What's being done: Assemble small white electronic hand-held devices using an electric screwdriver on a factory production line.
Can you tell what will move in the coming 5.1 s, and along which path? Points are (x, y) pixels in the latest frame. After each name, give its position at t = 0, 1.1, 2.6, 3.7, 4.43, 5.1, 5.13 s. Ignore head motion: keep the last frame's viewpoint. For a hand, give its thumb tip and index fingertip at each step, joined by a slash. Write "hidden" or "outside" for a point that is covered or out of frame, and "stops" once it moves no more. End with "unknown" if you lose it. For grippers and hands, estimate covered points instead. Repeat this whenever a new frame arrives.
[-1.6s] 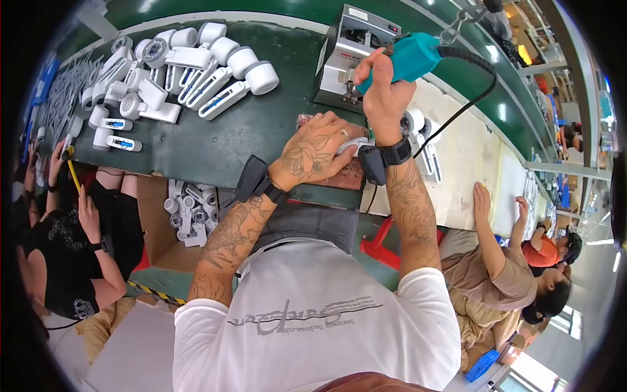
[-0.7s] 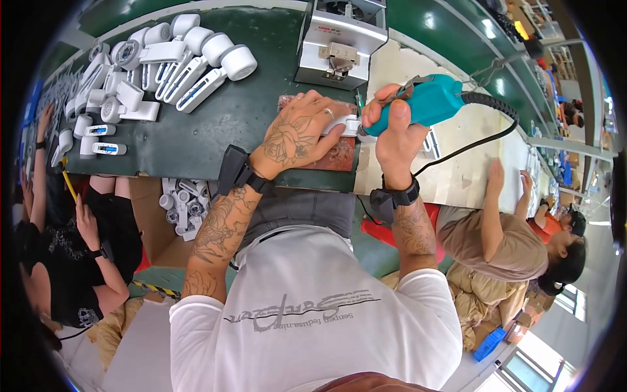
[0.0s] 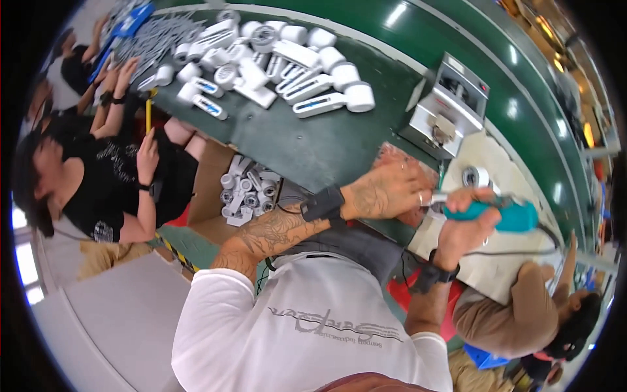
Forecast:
teal electric screwdriver: (493, 214) (471, 269) (495, 203) (495, 117) (501, 168) (491, 171) (491, 170)
white hand-held fan: (429, 199) (198, 79) stops
white hand-held fan: (471, 182) (471, 182) (419, 195) (422, 191) (432, 189) stops
left hand: (412, 205)/(423, 193) (470, 217)/(481, 201) (420, 203)/(427, 184) (419, 201)/(427, 180) (423, 197)/(432, 172) stops
right hand: (498, 217)/(476, 188) (453, 279)/(448, 238) (487, 211)/(463, 169) (479, 105)/(463, 98) (487, 157)/(473, 145) (478, 163)/(464, 159) (478, 162)/(464, 158)

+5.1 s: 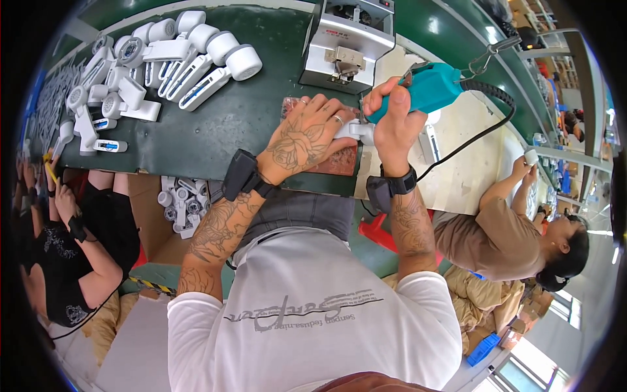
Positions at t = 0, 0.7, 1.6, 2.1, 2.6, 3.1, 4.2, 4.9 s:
teal electric screwdriver: (421, 92) (403, 37) (426, 121) (439, 138) (457, 191) (433, 183) (440, 197) (449, 172)
white hand-held fan: (357, 130) (351, 129) (352, 131) (353, 140) (305, 117) (71, 95) (81, 106) (81, 106)
white hand-held fan: (430, 139) (430, 139) (430, 139) (430, 139) (430, 139) (430, 139) (419, 122) (364, 149)
left hand: (352, 143)/(350, 115) (343, 135)/(353, 115) (344, 134)/(353, 117) (343, 149)/(350, 126) (291, 132)/(285, 117) (77, 95)/(73, 98) (386, 148)/(394, 129) (346, 155)/(344, 137)
right hand: (401, 87)/(384, 87) (375, 33)/(364, 35) (410, 121)/(387, 107) (422, 140)/(397, 118) (454, 202)/(430, 162) (428, 200)/(404, 157) (408, 195)/(413, 175) (448, 185)/(411, 131)

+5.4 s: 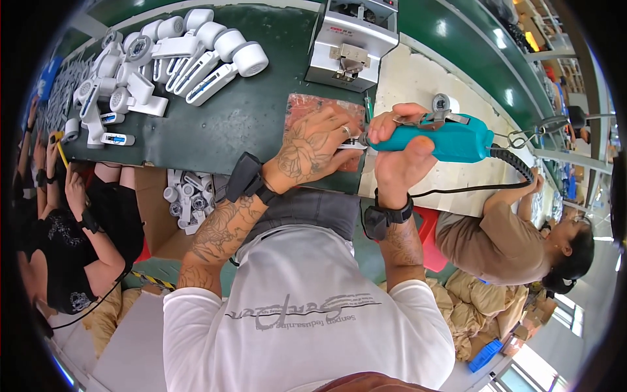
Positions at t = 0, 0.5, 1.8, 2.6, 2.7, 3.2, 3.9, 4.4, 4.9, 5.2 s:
teal electric screwdriver: (438, 138) (438, 133) (423, 41) (440, 84) (437, 84) (422, 84) (417, 36) (427, 57) (435, 113) (426, 110)
white hand-held fan: (353, 143) (352, 145) (354, 131) (363, 127) (362, 127) (359, 127) (359, 125) stops
left hand: (355, 154)/(355, 132) (352, 153)/(351, 132) (352, 143)/(354, 116) (354, 138)/(356, 112) (354, 139)/(356, 112) (356, 138)/(355, 111) (350, 133)/(352, 111) (348, 132)/(345, 116) (348, 131)/(357, 112) (348, 131)/(357, 113)
right hand: (429, 151)/(395, 107) (421, 146)/(394, 98) (406, 37)/(381, 24) (422, 81)/(397, 66) (418, 84)/(395, 69) (406, 87)/(388, 82) (390, 31)/(375, 28) (400, 49)/(377, 45) (420, 117)/(396, 96) (408, 116)/(389, 104)

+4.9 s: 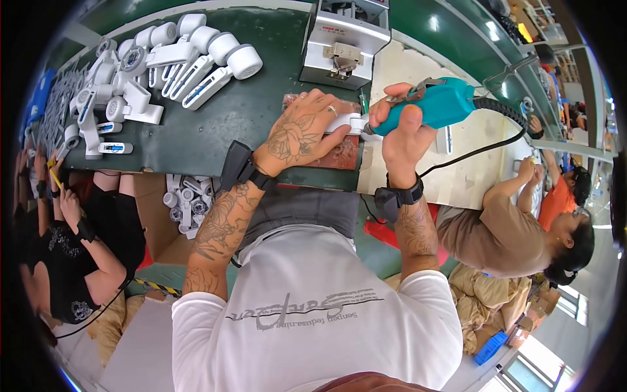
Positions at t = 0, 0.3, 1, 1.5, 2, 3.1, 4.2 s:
teal electric screwdriver: (429, 107) (420, 104) (433, 111) (360, 65) (360, 65) (360, 65) (458, 155)
white hand-held fan: (352, 123) (350, 123) (347, 145) (125, 123) (75, 130) (95, 90) (95, 90)
left hand: (344, 129)/(351, 109) (344, 129)/(351, 111) (329, 161)/(332, 142) (129, 143)/(129, 134) (80, 143)/(78, 135) (73, 77)/(68, 59) outside
right hand: (414, 111)/(389, 92) (402, 111)/(383, 100) (412, 112)/(423, 96) (472, 292)/(475, 231) (504, 338)/(509, 327) (388, 254)/(400, 208) (414, 151)/(422, 132)

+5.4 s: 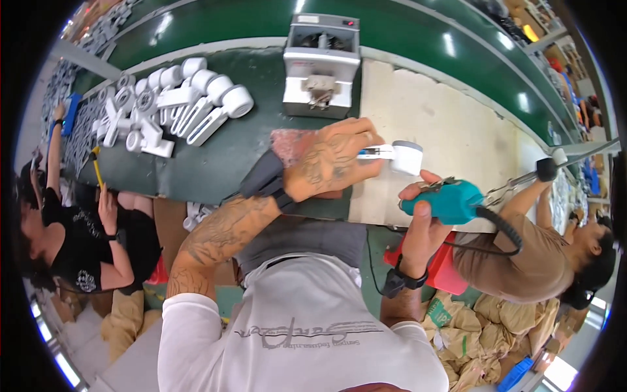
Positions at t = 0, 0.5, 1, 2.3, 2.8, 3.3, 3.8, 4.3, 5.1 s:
teal electric screwdriver: (446, 202) (342, 140) (331, 130) (308, 49) (337, 82) (346, 102) (338, 98) (309, 53) (345, 122)
white hand-held fan: (390, 154) (330, 168) (333, 167) (329, 154) (342, 154) (340, 156) (336, 154) (328, 152) (331, 153)
left hand: (379, 160)/(379, 148) (324, 173)/(327, 156) (328, 176)/(326, 157) (331, 167)/(330, 143) (333, 167)/(332, 141) (332, 168)/(332, 141) (332, 165)/(331, 139) (328, 159)/(331, 140) (325, 158)/(329, 139)
right hand: (420, 201)/(427, 173) (367, 156)/(351, 117) (357, 149)/(347, 115) (315, 50)/(313, 53) (352, 81)/(342, 79) (357, 106)/(350, 101) (356, 99)/(349, 103) (320, 51)/(319, 56) (364, 126)/(356, 115)

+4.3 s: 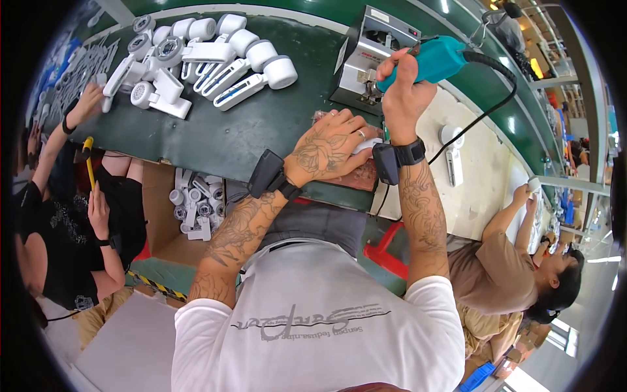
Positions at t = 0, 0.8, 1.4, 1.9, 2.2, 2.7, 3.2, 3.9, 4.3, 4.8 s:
teal electric screwdriver: (427, 63) (447, 135) (445, 140) (449, 207) (442, 206) (438, 215) (448, 232) (474, 168) (432, 62) (435, 80)
white hand-held fan: (369, 146) (372, 147) (374, 147) (206, 74) (114, 69) (108, 69) stops
white hand-held fan: (453, 153) (453, 153) (453, 153) (453, 153) (453, 153) (453, 153) (472, 154) (408, 155) (375, 144) (378, 141)
left hand: (368, 153)/(372, 135) (364, 151)/(370, 133) (366, 152)/(371, 134) (209, 96)/(197, 81) (116, 66)/(110, 70) (445, 166)/(439, 151) (451, 154)/(438, 143) (371, 153)/(369, 139) (371, 160)/(374, 137) (371, 158)/(373, 135)
right hand: (408, 56)/(394, 57) (437, 136)/(413, 120) (428, 140)/(408, 131) (452, 223)/(425, 185) (436, 220)/(415, 184) (418, 224)/(406, 192) (438, 248)/(420, 209) (474, 179)/(438, 135) (413, 54)/(396, 53) (415, 71)/(399, 69)

